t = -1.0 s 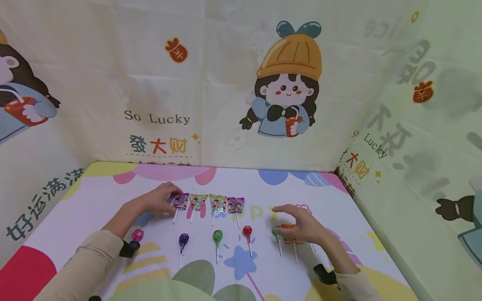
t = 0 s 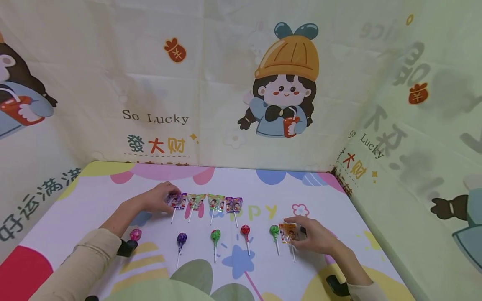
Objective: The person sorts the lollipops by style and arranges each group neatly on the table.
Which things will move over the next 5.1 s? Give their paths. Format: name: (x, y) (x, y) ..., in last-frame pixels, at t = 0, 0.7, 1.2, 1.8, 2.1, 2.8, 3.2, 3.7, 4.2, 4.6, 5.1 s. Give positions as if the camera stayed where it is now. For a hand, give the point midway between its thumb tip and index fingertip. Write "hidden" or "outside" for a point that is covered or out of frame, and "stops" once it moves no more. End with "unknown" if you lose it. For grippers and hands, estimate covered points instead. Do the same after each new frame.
orange flat-packet lollipop: (288, 233) (287, 234) (287, 233) (287, 232) (287, 231) (286, 230) (285, 230) (285, 230) (287, 227) (288, 219) (283, 212)
right hand: (288, 235) (289, 237) (289, 235) (288, 236) (288, 235) (286, 232) (286, 233) (287, 233) (288, 228) (288, 221) (280, 216)

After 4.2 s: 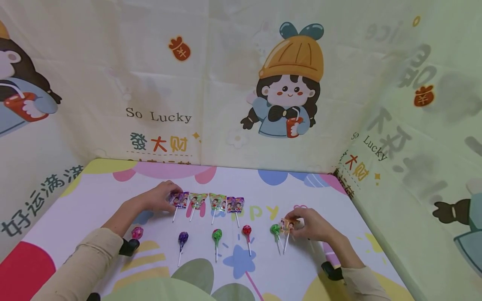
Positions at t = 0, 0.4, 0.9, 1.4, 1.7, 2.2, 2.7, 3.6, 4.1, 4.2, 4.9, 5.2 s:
orange flat-packet lollipop: (288, 227) (290, 220) (285, 213) (273, 211) (268, 208) (262, 206) (258, 206) stops
right hand: (290, 229) (289, 222) (282, 217) (272, 213) (267, 210) (259, 208) (256, 207) (253, 208) (253, 210) (253, 210) (247, 210) (241, 215)

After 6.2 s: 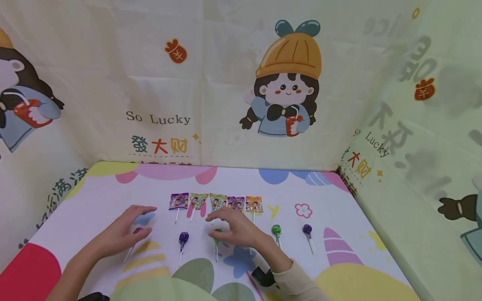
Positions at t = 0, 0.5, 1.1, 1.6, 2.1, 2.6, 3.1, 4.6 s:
pink round lollipop: (138, 231) (138, 231) (138, 231) (139, 233) (139, 233) (140, 233) (153, 233) (171, 226)
left hand: (151, 222) (143, 228) (142, 232) (139, 236) (140, 237) (141, 238) (154, 237) (171, 231)
right hand: (207, 231) (190, 237) (180, 241) stops

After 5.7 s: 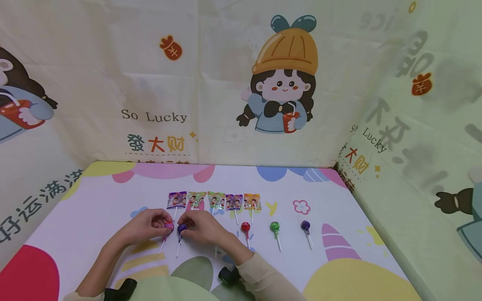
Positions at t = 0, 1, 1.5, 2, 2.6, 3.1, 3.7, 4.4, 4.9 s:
green round lollipop: hidden hidden hidden (215, 231) (215, 231) (215, 231) (214, 229) (204, 226) (197, 226)
right hand: (178, 232) (181, 229) (193, 227) (203, 232) (207, 235) (209, 236) (207, 234) (198, 228) (190, 229)

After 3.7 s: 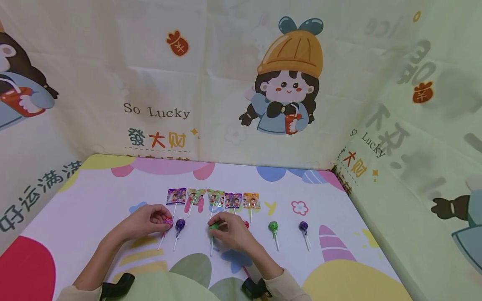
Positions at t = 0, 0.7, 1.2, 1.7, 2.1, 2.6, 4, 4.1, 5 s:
green round lollipop: (214, 227) (205, 223) (197, 223) (193, 223) stops
right hand: (207, 231) (199, 226) (191, 227) (186, 226) (185, 226) (190, 226) (220, 231) (222, 231) (239, 226)

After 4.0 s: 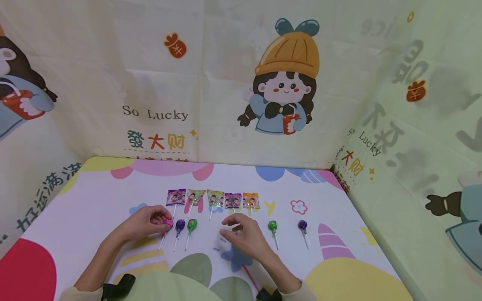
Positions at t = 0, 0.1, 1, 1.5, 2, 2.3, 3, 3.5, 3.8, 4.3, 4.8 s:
red round lollipop: hidden hidden (244, 223) (245, 224) (244, 224) (243, 223) (228, 220) (216, 220) (210, 221) (205, 223) (203, 223)
right hand: (220, 231) (222, 230) (239, 226) (240, 227) (240, 228) (238, 226) (223, 222) (210, 223) (204, 224) (198, 226) (197, 226)

